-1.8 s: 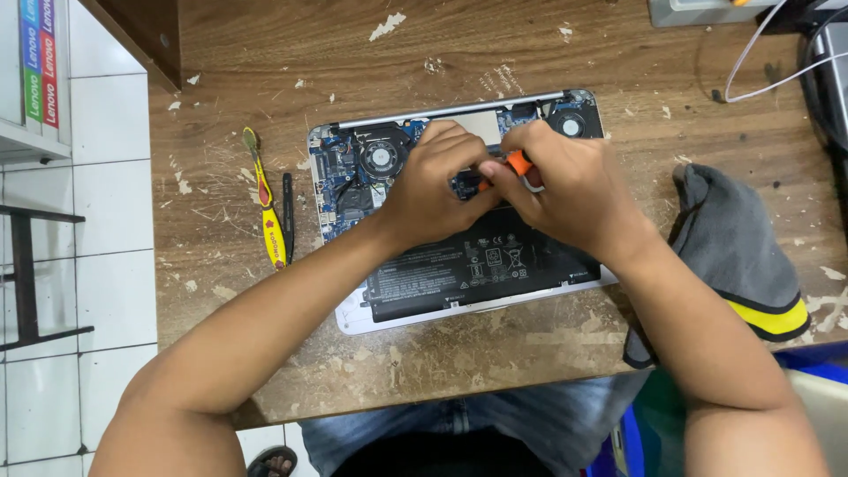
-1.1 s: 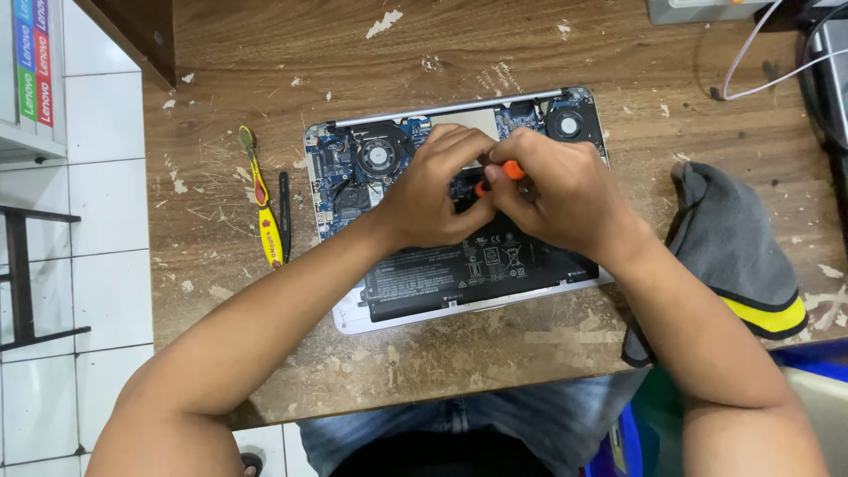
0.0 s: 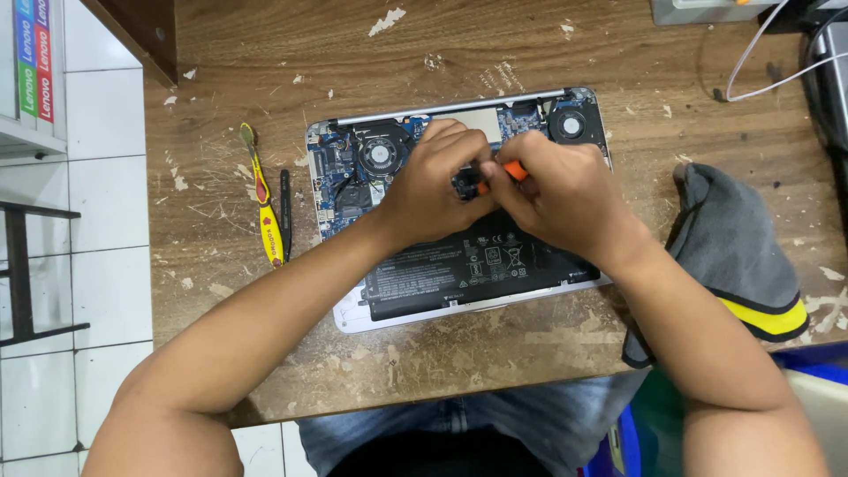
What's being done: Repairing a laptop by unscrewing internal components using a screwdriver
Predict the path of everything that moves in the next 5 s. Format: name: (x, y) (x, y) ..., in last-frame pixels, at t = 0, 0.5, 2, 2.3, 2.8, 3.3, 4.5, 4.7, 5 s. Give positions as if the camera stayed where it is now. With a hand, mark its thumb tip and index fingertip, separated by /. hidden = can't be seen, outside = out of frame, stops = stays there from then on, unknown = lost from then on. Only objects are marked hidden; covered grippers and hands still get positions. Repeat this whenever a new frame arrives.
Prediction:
left hand: (501, 170)/(486, 174) (501, 187)/(505, 175) (503, 173)/(485, 179) (504, 183)/(497, 176) (504, 170)/(481, 179) (504, 182)/(497, 182) (510, 183)/(487, 181) (503, 181)/(497, 181) (505, 172)/(482, 178)

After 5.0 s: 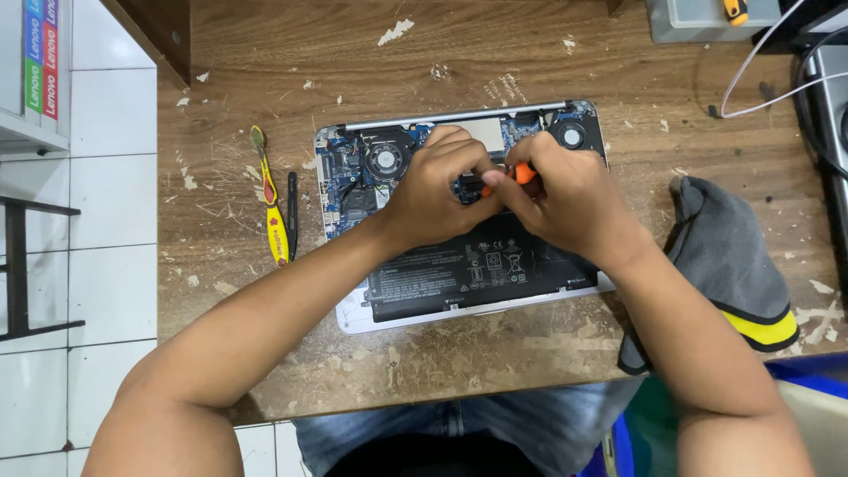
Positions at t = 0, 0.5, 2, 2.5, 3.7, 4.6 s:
left hand: (508, 181)/(485, 185) (511, 187)/(500, 188) (511, 184)/(484, 189) (501, 194)/(505, 176) (506, 190)/(506, 185) (507, 179)/(482, 183)

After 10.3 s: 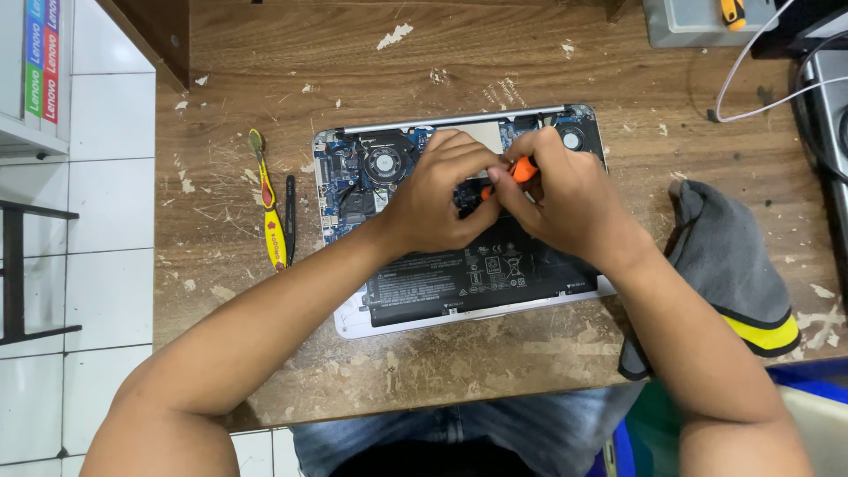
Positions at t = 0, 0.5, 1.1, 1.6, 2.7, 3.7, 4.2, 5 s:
orange and black screwdriver: (510, 178) (510, 175) (510, 177) (508, 180) (512, 175) (571, 136) (568, 131) (487, 187)
left hand: (501, 195)/(492, 187) (507, 182)/(497, 180) (503, 181)/(489, 184) (503, 183)/(483, 185) (502, 188)/(487, 186) (503, 185)/(489, 196) (495, 168)/(489, 181) (364, 162)/(368, 157)
right hand: (499, 170)/(516, 160) (497, 171)/(516, 158) (495, 173)/(515, 161) (490, 176)/(513, 164) (503, 170)/(521, 160) (563, 117)/(598, 98) (579, 93)/(604, 114) (461, 193)/(456, 182)

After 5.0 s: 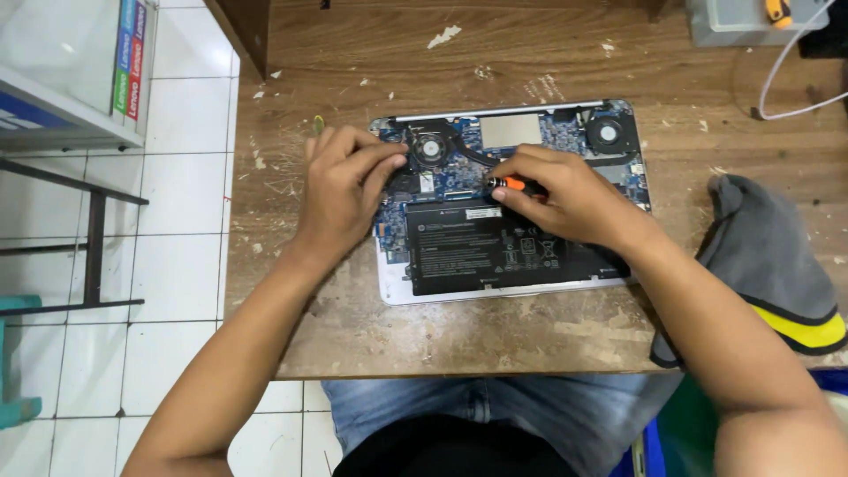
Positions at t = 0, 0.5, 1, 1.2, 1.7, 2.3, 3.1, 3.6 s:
orange and black screwdriver: (518, 186) (501, 196) (507, 198) stops
left hand: (401, 158)/(405, 153) (354, 198)/(352, 191) (341, 191)/(346, 194) (341, 195)/(333, 203) (340, 204)/(347, 214) (334, 212)/(342, 211) (328, 219)/(337, 197) (334, 214)/(345, 188)
right hand: (493, 190)/(488, 180) (490, 203)/(481, 197) (496, 210)/(494, 199) (494, 210)/(494, 199) (496, 211)/(494, 198) (493, 213)/(484, 200) (490, 214)/(481, 203) (483, 218)/(485, 204)

